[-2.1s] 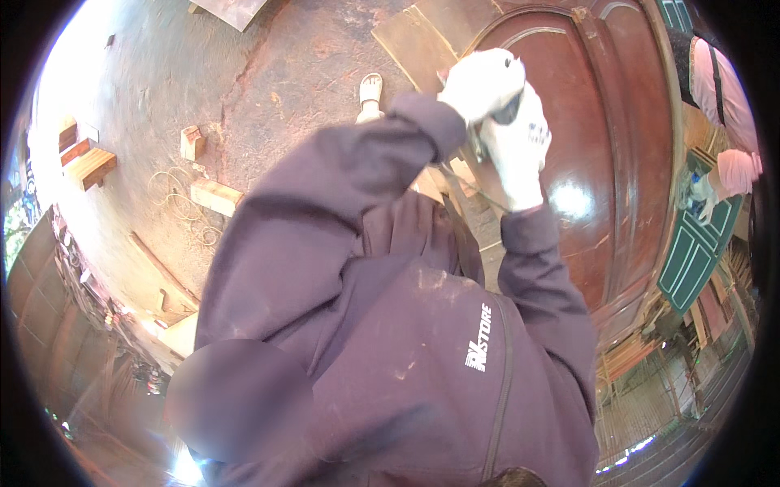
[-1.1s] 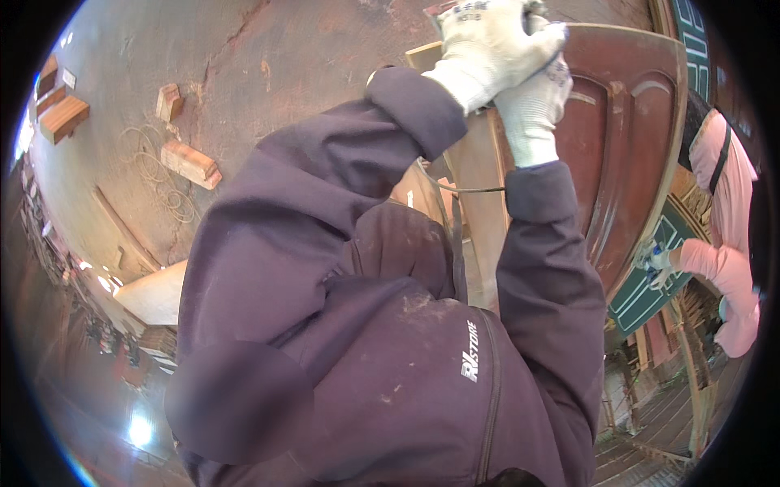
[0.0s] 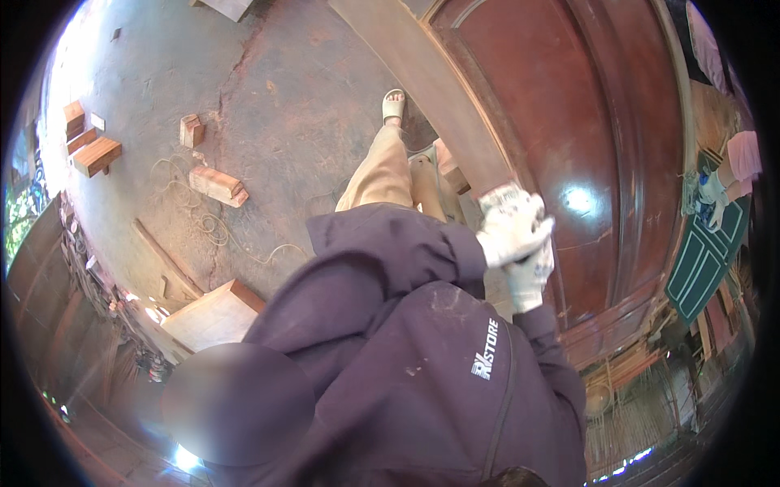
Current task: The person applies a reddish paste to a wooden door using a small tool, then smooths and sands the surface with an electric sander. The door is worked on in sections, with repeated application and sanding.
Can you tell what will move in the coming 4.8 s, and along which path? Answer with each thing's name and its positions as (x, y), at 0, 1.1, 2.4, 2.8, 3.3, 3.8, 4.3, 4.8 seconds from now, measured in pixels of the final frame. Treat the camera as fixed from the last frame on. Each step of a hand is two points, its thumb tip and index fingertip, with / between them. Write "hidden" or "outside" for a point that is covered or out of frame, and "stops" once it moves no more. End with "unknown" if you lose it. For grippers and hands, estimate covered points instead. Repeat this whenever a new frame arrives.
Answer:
electric sander: (512, 225) (513, 229) (522, 225) (547, 319) (548, 311) (526, 248) (552, 328) (525, 293)
left hand: (548, 225)/(537, 217) (536, 197)/(524, 190) (543, 198)/(536, 190) (566, 314)/(560, 311) (566, 301)/(561, 297) (537, 217)/(534, 205) (570, 331)/(567, 328) (540, 267)/(535, 257)
right hand: (500, 247)/(535, 218) (501, 233)/(529, 213) (513, 237)/(542, 220) (536, 326)/(559, 314) (535, 312)/(561, 298) (520, 271)/(547, 254) (544, 339)/(567, 328) (517, 297)/(543, 284)

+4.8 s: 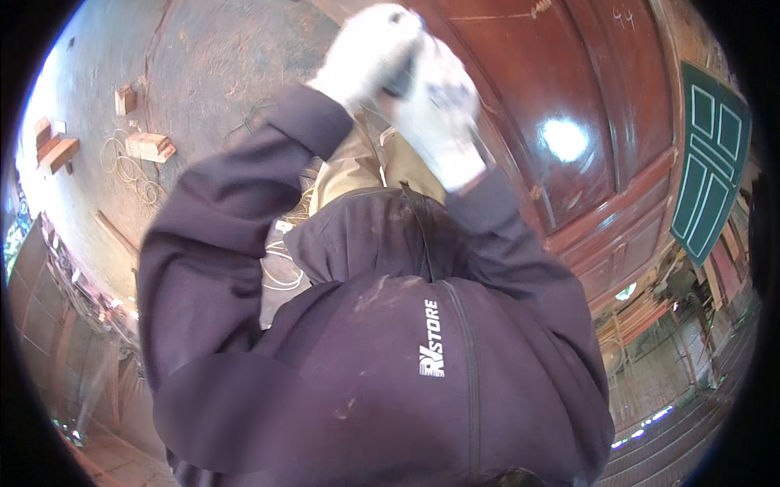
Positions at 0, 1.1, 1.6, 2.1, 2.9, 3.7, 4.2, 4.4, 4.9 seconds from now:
electric sander: (400, 80) (444, 131) outside (515, 224) (404, 29) (526, 226) (459, 150) (390, 70) (493, 184)
left hand: (401, 18)/(398, 21) (487, 108)/(468, 109) outside (537, 198)/(526, 197) outside (553, 226)/(552, 213) (469, 112)/(455, 106) (382, 17)/(379, 25) (518, 153)/(498, 146)
right hand: (378, 85)/(414, 38) (443, 146)/(473, 109) outside (498, 233)/(539, 203) (380, 51)/outside (518, 240)/(545, 212) (440, 158)/(450, 112) (374, 80)/(377, 35) (474, 190)/(497, 148)

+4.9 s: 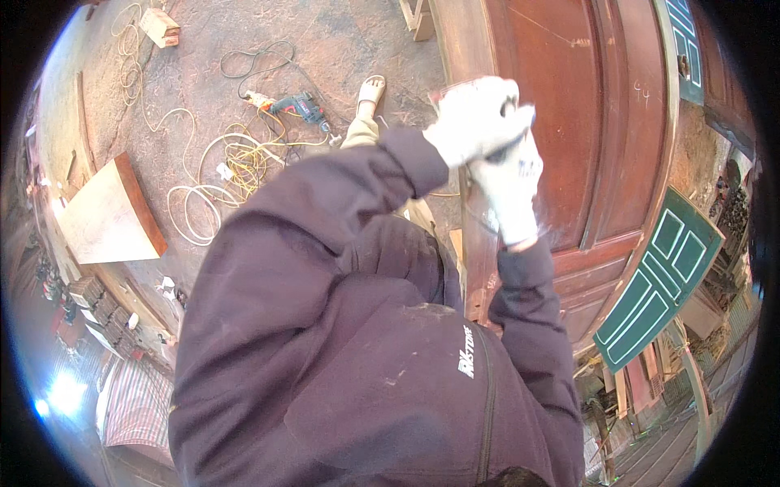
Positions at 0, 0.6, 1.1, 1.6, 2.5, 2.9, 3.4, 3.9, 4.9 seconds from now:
electric sander: (490, 144) (484, 191) (461, 8) (510, 194) (491, 10) (526, 160) (506, 233) (488, 54) (514, 205)
left hand: (529, 116)/(508, 110) (518, 183)/(505, 171) outside (554, 194)/(537, 185) outside (570, 142)/(550, 134) (539, 234)/(529, 224) outside (549, 188)/(538, 184)
right hand: (468, 142)/(507, 110) (463, 211)/(496, 174) outside (494, 206)/(541, 185) outside (508, 151)/(552, 132) (493, 247)/(527, 222) (485, 2)/outside (499, 233)/(516, 217)

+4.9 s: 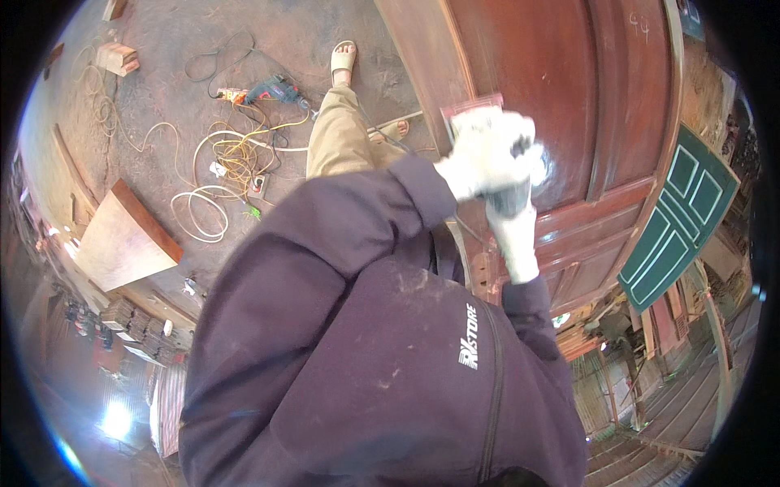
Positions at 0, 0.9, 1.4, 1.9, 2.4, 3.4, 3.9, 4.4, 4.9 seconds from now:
electric sander: (500, 170) (488, 90) (493, 222) (438, 35) (494, 173) (450, 34) (478, 192) (456, 168) (483, 159)
left hand: (535, 151)/(522, 147) (523, 29)/(509, 40) (523, 212)/(517, 210) outside (541, 156)/(525, 143) (475, 3)/(475, 3) (499, 239)/(507, 227) (483, 173)/(495, 163) (510, 208)/(517, 197)
right hand: (488, 200)/(507, 180) (472, 119)/(504, 88) (485, 238)/(500, 227) (428, 59)/(451, 21) (482, 192)/(505, 171) (440, 56)/(469, 22) (465, 223)/(488, 198) (447, 181)/(481, 146) (466, 202)/(491, 181)

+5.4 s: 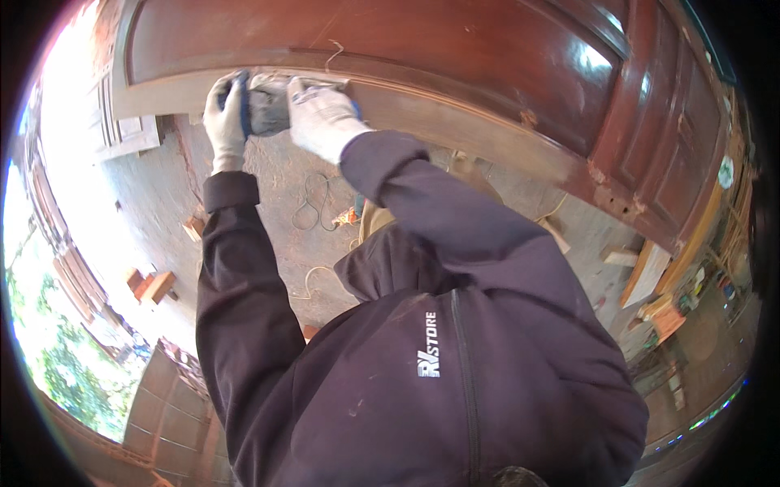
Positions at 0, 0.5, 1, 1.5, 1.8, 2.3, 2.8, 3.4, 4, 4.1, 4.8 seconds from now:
electric sander: (273, 105) (504, 160) (535, 175) (361, 90) (487, 129) (608, 207) (484, 124) (598, 188) (578, 156) (591, 173) (561, 150)
left hand: (242, 79)/(246, 71) (494, 119)/(485, 118) (534, 136)/(527, 133) (279, 62)/(295, 62) (429, 89)/(428, 90) (619, 186)/(612, 183) (464, 94)/(461, 94) (610, 174)/(601, 169) (582, 135)/(578, 132) (600, 152)/(593, 150) (565, 125)/(563, 124)
right hand: (306, 113)/(307, 82) (504, 193)/(526, 147) (520, 185)/(539, 141) (309, 101)/(315, 76) (444, 145)/(456, 107) (596, 220)/(620, 188) (481, 147)/(481, 102) (601, 213)/(605, 169) (588, 185)/(593, 154) (596, 192)/(604, 159) (573, 182)/(580, 163)

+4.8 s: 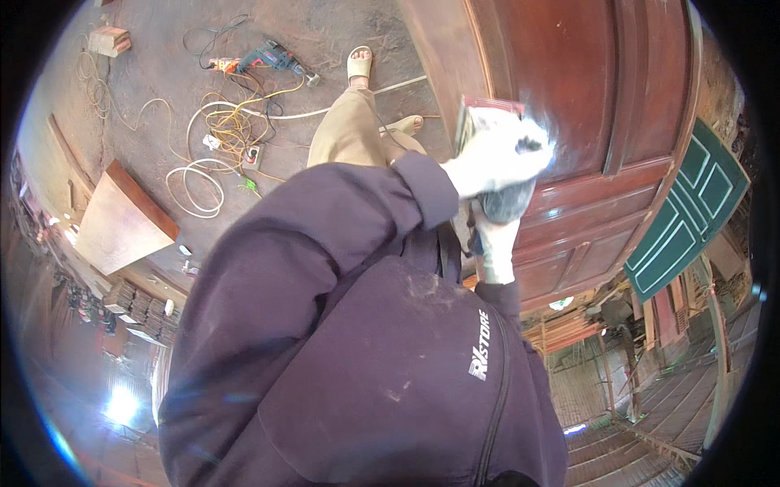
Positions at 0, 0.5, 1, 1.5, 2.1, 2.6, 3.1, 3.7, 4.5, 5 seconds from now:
electric sander: (500, 173) (495, 145) (512, 135) (505, 138) (500, 150) (509, 35) (458, 131) (459, 108) (493, 191) (481, 238)
left hand: (544, 163)/(538, 160) (540, 124)/(536, 120) (561, 94)/(554, 96) (549, 94)/(543, 96) (540, 105)/(537, 108) outside (468, 86)/(479, 91) (472, 53)/(481, 60) (517, 153)/(519, 162) (506, 224)/(491, 221)
right hand: (474, 203)/(492, 195) (467, 182)/(503, 163) (482, 167)/(515, 148) (476, 170)/(498, 157) (479, 185)/(503, 168) (483, 75)/(502, 61) (450, 163)/(486, 113) (445, 150)/(483, 100) (472, 214)/(516, 187) (462, 245)/(496, 219)

